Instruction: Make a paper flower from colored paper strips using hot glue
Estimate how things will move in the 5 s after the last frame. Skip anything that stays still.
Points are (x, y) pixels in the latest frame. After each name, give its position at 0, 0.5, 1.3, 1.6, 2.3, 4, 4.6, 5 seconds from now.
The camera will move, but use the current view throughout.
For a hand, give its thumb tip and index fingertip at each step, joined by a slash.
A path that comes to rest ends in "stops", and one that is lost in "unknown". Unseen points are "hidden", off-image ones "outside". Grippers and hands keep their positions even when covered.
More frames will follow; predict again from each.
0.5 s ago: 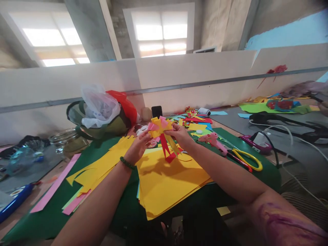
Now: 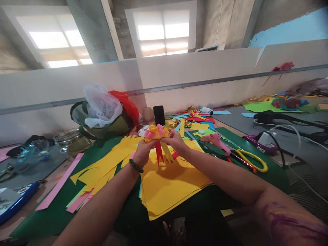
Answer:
yellow and pink paper flower with ribbon tails: (158, 135) (158, 132) (164, 124) (167, 122) (159, 130) (157, 132) (156, 136) (156, 135)
left hand: (161, 140)/(158, 138) (160, 137)/(160, 135) (153, 134)/(151, 134) (135, 126)/(137, 128) (144, 133)/(141, 137) (155, 132)/(157, 131) (157, 139)/(156, 136) (158, 139)/(156, 133)
right hand: (159, 140)/(162, 132) (159, 137)/(163, 131) (170, 128)/(172, 122) (172, 127)/(175, 121) (164, 135)/(167, 128) (163, 134)/(165, 126) (161, 139)/(162, 130) (162, 139)/(162, 130)

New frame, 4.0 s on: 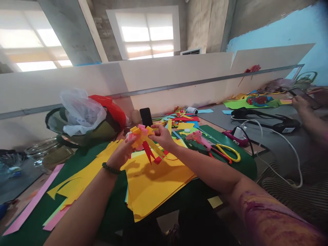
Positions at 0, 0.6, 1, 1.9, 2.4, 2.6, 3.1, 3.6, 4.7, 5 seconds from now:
yellow and pink paper flower with ribbon tails: (142, 135) (141, 139) (141, 138) (140, 140) (140, 146) (126, 140) (133, 148) (141, 151) (139, 151) (138, 147)
left hand: (138, 135)/(142, 134) (142, 142)/(142, 139) (142, 142)/(142, 136) (144, 144)/(142, 140) (142, 145)/(143, 142) (126, 139)/(127, 134) (134, 148)/(137, 138) (141, 152)/(140, 148) (141, 150)/(141, 145) (140, 146)/(139, 144)
right hand: (148, 136)/(151, 128) (147, 142)/(147, 132) (147, 142)/(147, 133) (146, 142)/(147, 134) (145, 145)/(146, 137) (151, 126)/(155, 124) (171, 113)/(171, 110) (171, 136)/(170, 138) (164, 125)/(166, 122) (198, 128)/(207, 127)

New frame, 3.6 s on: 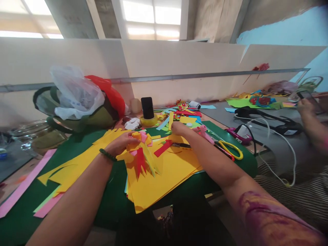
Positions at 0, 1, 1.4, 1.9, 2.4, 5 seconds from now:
yellow and pink paper flower with ribbon tails: (142, 142) (137, 143) (134, 139) (131, 142) (131, 148) (133, 152)
pink hot glue gun: (203, 131) (203, 131) (203, 131) (202, 125) (160, 147) (181, 124)
left hand: (142, 142)/(141, 138) (142, 141)/(142, 136) (141, 137)/(140, 135) (142, 139)/(138, 138) (144, 144)/(144, 143) (162, 143)/(160, 143)
right hand: (172, 129)/(171, 131) (169, 116)/(170, 113) (202, 123)/(211, 122) (198, 132)/(205, 134) (163, 153)/(166, 148) (172, 126)/(177, 137)

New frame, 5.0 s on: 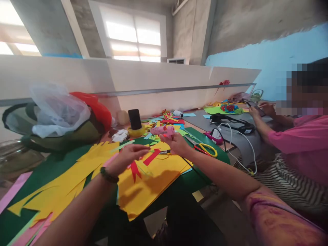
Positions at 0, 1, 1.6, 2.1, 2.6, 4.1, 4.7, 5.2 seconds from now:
pink hot glue gun: (164, 132) (151, 130) (151, 133) (157, 139) (156, 139) (155, 137) (155, 137) (152, 137)
long translucent glue stick: hidden hidden (207, 124) (241, 154) (237, 163) (240, 153) (233, 156) (221, 157)
left hand: (151, 151)/(149, 151) (159, 143)/(159, 142) (158, 146)/(159, 143) (163, 145)/(163, 153) (164, 146)/(163, 154) (164, 146)/(162, 156) (165, 146)/(163, 155) (164, 148)/(160, 152)
right hand: (158, 135)/(163, 144) (191, 133)/(193, 132) (206, 107)/(206, 113) (202, 144)/(189, 146) (191, 145)/(184, 146) (179, 142)/(183, 145) (171, 140)/(173, 140) (166, 134)/(171, 139)

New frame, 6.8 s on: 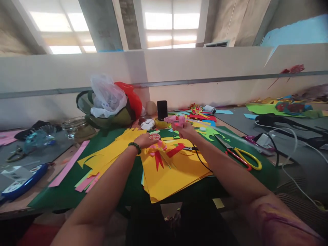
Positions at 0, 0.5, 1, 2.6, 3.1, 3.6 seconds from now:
yellow and pink paper flower with ribbon tails: (156, 148) (159, 148) (158, 137) (150, 131) stops
pink hot glue gun: (176, 122) (168, 134) (174, 125) (170, 133) stops
long translucent glue stick: hidden (207, 172) (223, 162) (230, 159) stops
left hand: (158, 140)/(150, 141) (155, 147)/(150, 145) (157, 132)/(155, 133) (154, 132)/(150, 132) stops
right hand: (169, 124)/(174, 131) (162, 143)/(164, 138) (166, 135)/(169, 131) (163, 138)/(163, 134) (163, 138)/(162, 134) (163, 138)/(159, 133)

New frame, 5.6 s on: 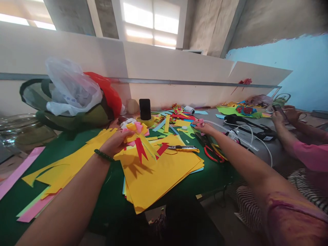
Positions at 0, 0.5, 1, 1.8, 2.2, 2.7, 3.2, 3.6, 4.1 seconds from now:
yellow and pink paper flower with ribbon tails: (135, 131) (133, 136) (137, 136) (143, 137) stops

